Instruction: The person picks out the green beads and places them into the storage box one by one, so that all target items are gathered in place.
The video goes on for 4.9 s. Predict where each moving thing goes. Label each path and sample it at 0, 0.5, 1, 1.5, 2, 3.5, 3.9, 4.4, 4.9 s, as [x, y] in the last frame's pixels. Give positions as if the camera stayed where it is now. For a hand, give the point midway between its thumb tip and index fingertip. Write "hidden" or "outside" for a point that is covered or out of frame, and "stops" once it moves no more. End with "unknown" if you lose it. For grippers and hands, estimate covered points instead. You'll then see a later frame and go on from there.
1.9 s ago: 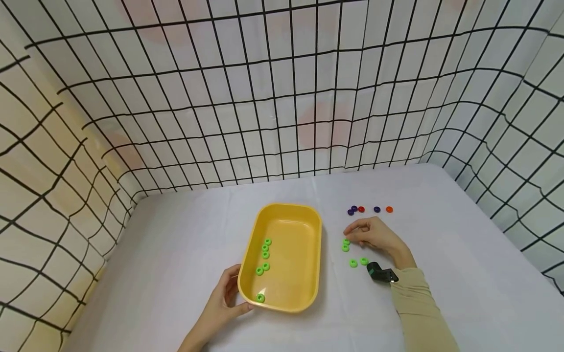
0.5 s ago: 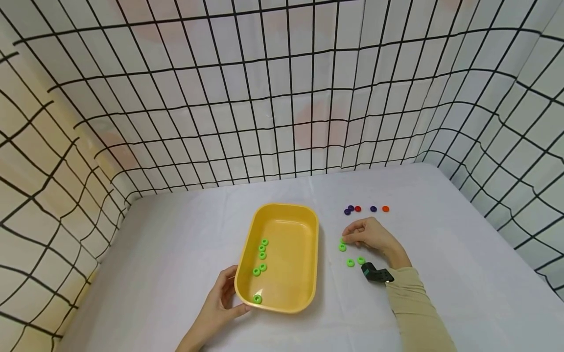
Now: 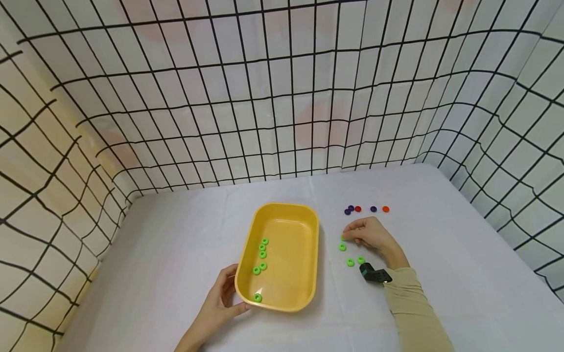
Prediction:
green ring bead: [343, 238] [333, 217] [270, 211] [266, 231] [264, 237] stops
right hand: [347, 234] [336, 214] [276, 212] [273, 227] [272, 230] [350, 233] [344, 242] stops

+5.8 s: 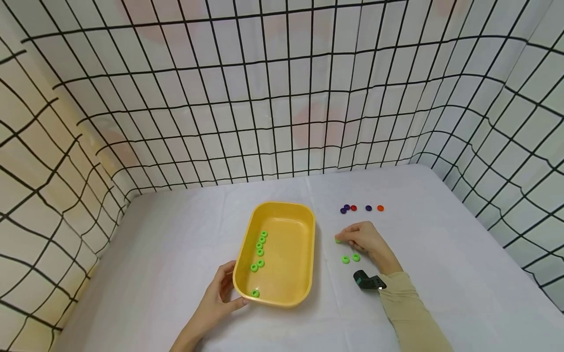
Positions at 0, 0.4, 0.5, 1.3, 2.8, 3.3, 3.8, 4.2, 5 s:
green ring bead: [337, 240] [324, 216] [307, 206] [263, 224] stops
right hand: [341, 237] [327, 215] [310, 206] [268, 224] [271, 209] [331, 218] [369, 248] [362, 255] [360, 257]

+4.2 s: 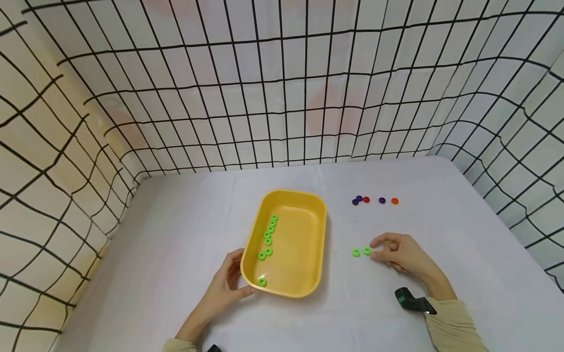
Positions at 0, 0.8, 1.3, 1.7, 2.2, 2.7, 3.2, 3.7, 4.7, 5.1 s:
green ring bead: [368, 251] [369, 252] [368, 250] [352, 222] [278, 202] [280, 216] stops
right hand: [375, 251] [372, 252] [373, 250] [355, 224] [283, 203] [291, 212] [288, 220] [287, 215] [362, 237] [361, 250]

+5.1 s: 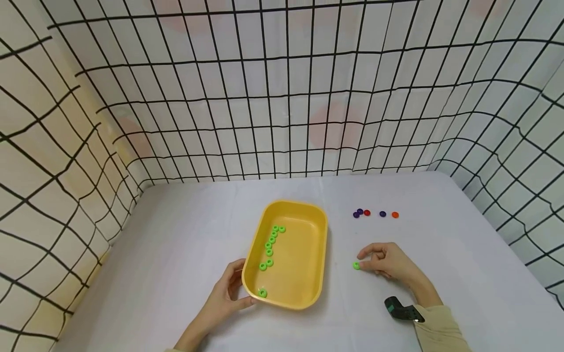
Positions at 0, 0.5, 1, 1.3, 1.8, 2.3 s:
green ring bead: [356, 265] [355, 266] [356, 262] [355, 253] [286, 217] [279, 241]
right hand: [362, 262] [361, 264] [362, 262] [360, 251] [296, 217] [289, 232]

